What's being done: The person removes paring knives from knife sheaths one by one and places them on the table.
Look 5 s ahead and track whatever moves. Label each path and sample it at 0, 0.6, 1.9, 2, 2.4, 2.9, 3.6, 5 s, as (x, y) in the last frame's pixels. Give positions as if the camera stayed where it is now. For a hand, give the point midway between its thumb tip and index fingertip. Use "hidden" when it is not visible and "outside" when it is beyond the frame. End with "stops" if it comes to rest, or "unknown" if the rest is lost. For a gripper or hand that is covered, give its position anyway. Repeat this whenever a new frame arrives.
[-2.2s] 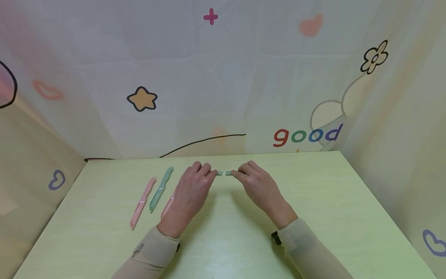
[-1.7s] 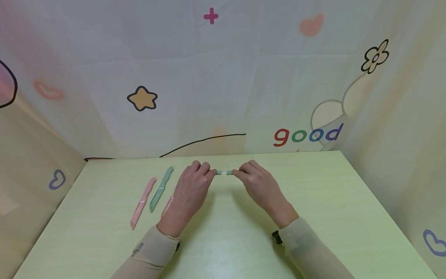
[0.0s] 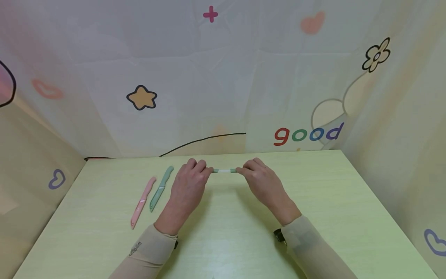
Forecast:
green paring knife with white blade: (215, 170) (213, 170) (209, 167) (208, 166) (209, 165) (213, 165) (225, 165) (239, 173)
green knife sheath: (236, 170) (237, 170) (242, 166) (242, 166) (246, 164) (250, 163) (254, 166) (251, 174)
left hand: (212, 169) (209, 169) (204, 166) (204, 165) (206, 166) (213, 166) (225, 168) (240, 174)
right hand: (242, 171) (243, 170) (247, 169) (247, 168) (249, 166) (252, 163) (254, 162) (253, 168)

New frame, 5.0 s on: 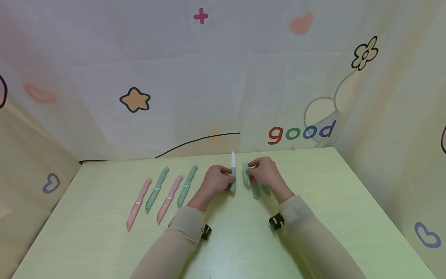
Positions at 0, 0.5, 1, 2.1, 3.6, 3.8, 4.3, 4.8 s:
green paring knife with white blade: (233, 172) (237, 178) (237, 181) (236, 181) (235, 175) stops
green knife sheath: (246, 174) (245, 179) (244, 181) stops
left hand: (235, 173) (238, 177) (238, 180) (237, 181) (211, 165) (205, 163) (197, 160) (197, 164)
right hand: (248, 167) (247, 170) (247, 172) (247, 172) (237, 172) (234, 175) (223, 180) (218, 182)

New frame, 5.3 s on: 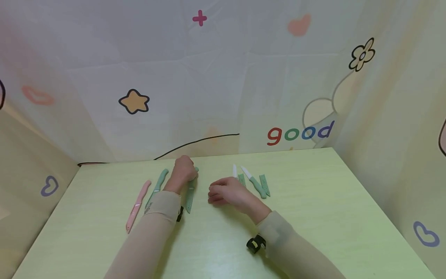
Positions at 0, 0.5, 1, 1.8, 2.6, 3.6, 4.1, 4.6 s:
green paring knife with white blade: (193, 184) (196, 183) (199, 182) (203, 181) (208, 180) (216, 180) stops
green knife sheath: (190, 201) (195, 200) (201, 200) (209, 197) (219, 195) (229, 184) (230, 181) (228, 178)
left hand: (196, 170) (201, 169) (204, 168) (203, 164) (205, 166) (212, 173) (214, 175) (215, 176)
right hand: (213, 185) (210, 186) (207, 189) (211, 190) (221, 188) (232, 182) (233, 179) (233, 176)

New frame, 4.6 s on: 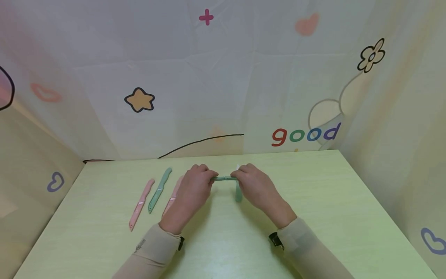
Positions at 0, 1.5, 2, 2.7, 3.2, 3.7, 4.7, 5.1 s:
green paring knife with white blade: (220, 178) (221, 173) (221, 173) (219, 171) (218, 171) (216, 171) stops
green knife sheath: (231, 178) (230, 173) (231, 172) (232, 171) stops
left hand: (218, 176) (216, 172) (215, 172) (215, 171) (214, 171) (213, 170) stops

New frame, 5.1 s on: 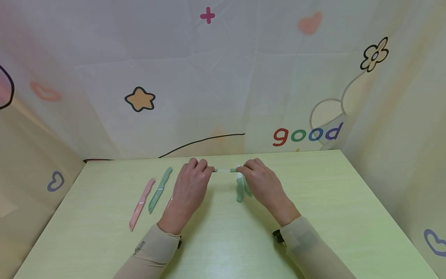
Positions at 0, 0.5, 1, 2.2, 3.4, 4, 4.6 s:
green paring knife with white blade: (215, 170) (213, 169) (212, 168) (208, 166) (216, 169) (218, 176) (219, 180)
green knife sheath: (236, 170) (237, 169) (238, 167) (244, 166) (236, 171) (230, 179) (228, 182)
left hand: (211, 169) (210, 168) (208, 167) (207, 167) (218, 171) (221, 176) (221, 178)
right hand: (243, 170) (246, 169) (247, 168) (247, 167) (236, 165) (234, 171) (233, 175)

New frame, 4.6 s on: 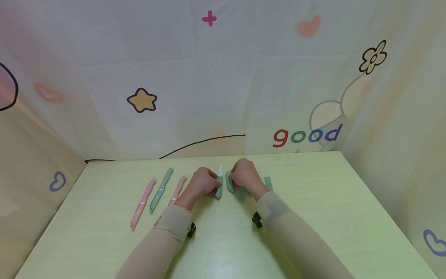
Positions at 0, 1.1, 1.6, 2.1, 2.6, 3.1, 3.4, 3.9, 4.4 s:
left hand: (222, 178) (221, 180) (218, 174) (211, 170) (196, 169) (187, 173) (187, 173) (188, 179) (187, 180)
right hand: (233, 175) (236, 175) (231, 172) (229, 174) (231, 178) (227, 184) (219, 187) (207, 190) (203, 193)

